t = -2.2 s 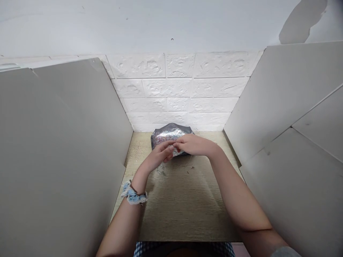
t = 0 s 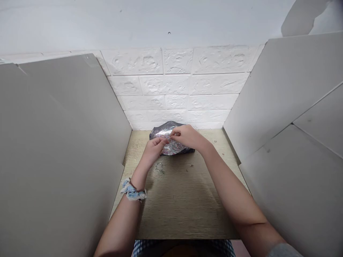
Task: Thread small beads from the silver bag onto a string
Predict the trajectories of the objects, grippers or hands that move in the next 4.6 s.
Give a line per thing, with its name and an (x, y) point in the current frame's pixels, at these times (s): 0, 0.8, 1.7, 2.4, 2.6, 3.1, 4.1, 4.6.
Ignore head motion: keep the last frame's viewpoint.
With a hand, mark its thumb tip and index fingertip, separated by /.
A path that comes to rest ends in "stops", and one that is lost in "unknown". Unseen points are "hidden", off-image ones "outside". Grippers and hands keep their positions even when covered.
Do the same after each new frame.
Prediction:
left hand: (168, 139)/(168, 144) (164, 139)/(165, 142) (167, 139)/(169, 141) (165, 139)/(167, 144) (165, 140)/(166, 145) (164, 141)/(161, 149) stops
right hand: (175, 137)/(173, 140) (173, 140)/(173, 142) (168, 136)/(166, 136) (167, 136)/(165, 137) (167, 138)/(164, 138) stops

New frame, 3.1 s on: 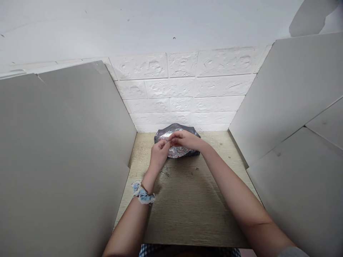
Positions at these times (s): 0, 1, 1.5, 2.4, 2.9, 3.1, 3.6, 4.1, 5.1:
left hand: (169, 144)/(166, 151) (169, 144)/(166, 151) (171, 143)/(166, 152) (171, 141)/(172, 145) (167, 140)/(171, 142) (169, 141)/(172, 142) (168, 141)/(172, 141) (172, 142)/(173, 148) (172, 142)/(171, 149)
right hand: (172, 141)/(169, 142) (173, 142)/(168, 144) (173, 142)/(170, 143) (173, 135)/(172, 140) (182, 147)/(179, 150) (182, 147)/(179, 149) (180, 147)/(178, 150) (170, 137)/(170, 137) (171, 142)/(169, 141)

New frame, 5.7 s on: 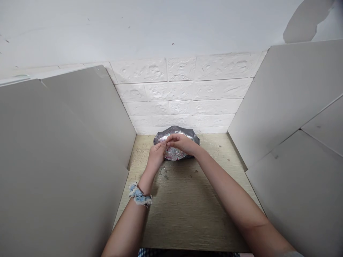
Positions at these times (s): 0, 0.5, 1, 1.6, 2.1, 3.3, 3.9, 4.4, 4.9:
left hand: (166, 141)/(164, 150) (166, 140)/(164, 148) (166, 140)/(162, 151) (168, 141)/(165, 151) (167, 142)/(170, 146) (171, 146)/(170, 142) (170, 143)/(170, 145) stops
right hand: (167, 145)/(166, 143) (166, 145)/(165, 143) (167, 144)/(167, 142) (167, 146)/(168, 145) (171, 138)/(171, 142) (180, 148)/(178, 150) (173, 140)/(173, 141) (172, 143)/(171, 141) (172, 143)/(171, 141)

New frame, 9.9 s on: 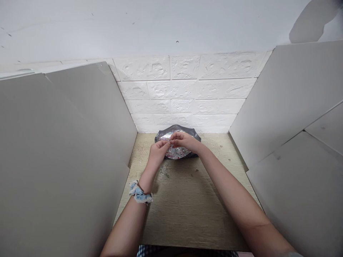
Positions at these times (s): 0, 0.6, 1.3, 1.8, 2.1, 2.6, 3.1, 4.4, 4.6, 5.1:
thin clear beading string: (170, 143) (172, 142) (185, 139) (210, 125) (217, 123) (217, 124) (212, 124) (175, 143) (172, 141) (166, 141)
left hand: (172, 142)/(171, 146) (173, 141)/(173, 144) (178, 148)/(182, 153) (177, 149)/(181, 154) (176, 148)/(179, 153) (170, 147)/(174, 150) (169, 146)/(173, 152) (176, 144)/(179, 142) (174, 142)/(173, 145) (167, 139)/(166, 142)
right hand: (171, 143)/(170, 142) (171, 142)/(174, 142) (193, 117)/(195, 120) (249, 94)/(243, 95) (264, 94)/(263, 95) (266, 96)/(266, 97) (254, 96)/(254, 99) (177, 144)/(175, 147) (175, 142)/(173, 143) (180, 140)/(177, 140)

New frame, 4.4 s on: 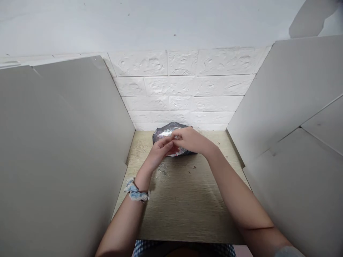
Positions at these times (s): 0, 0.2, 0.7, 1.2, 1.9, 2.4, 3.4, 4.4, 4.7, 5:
thin clear beading string: (173, 140) (170, 138) (164, 138) (165, 139) (166, 139) (169, 139) stops
left hand: (173, 141)/(177, 140) (171, 139)/(171, 143) (164, 136)/(164, 140) (164, 137)/(164, 140) (167, 137)/(167, 140) (170, 138)/(170, 140) (170, 139)/(169, 143) stops
right hand: (175, 141)/(172, 144) (172, 139)/(171, 141) (177, 137)/(175, 138) (178, 145)/(175, 148) (174, 134)/(175, 136) (173, 138)/(169, 138) (172, 137)/(168, 137) (172, 138)/(168, 137) (171, 138)/(167, 137) (170, 139)/(166, 138)

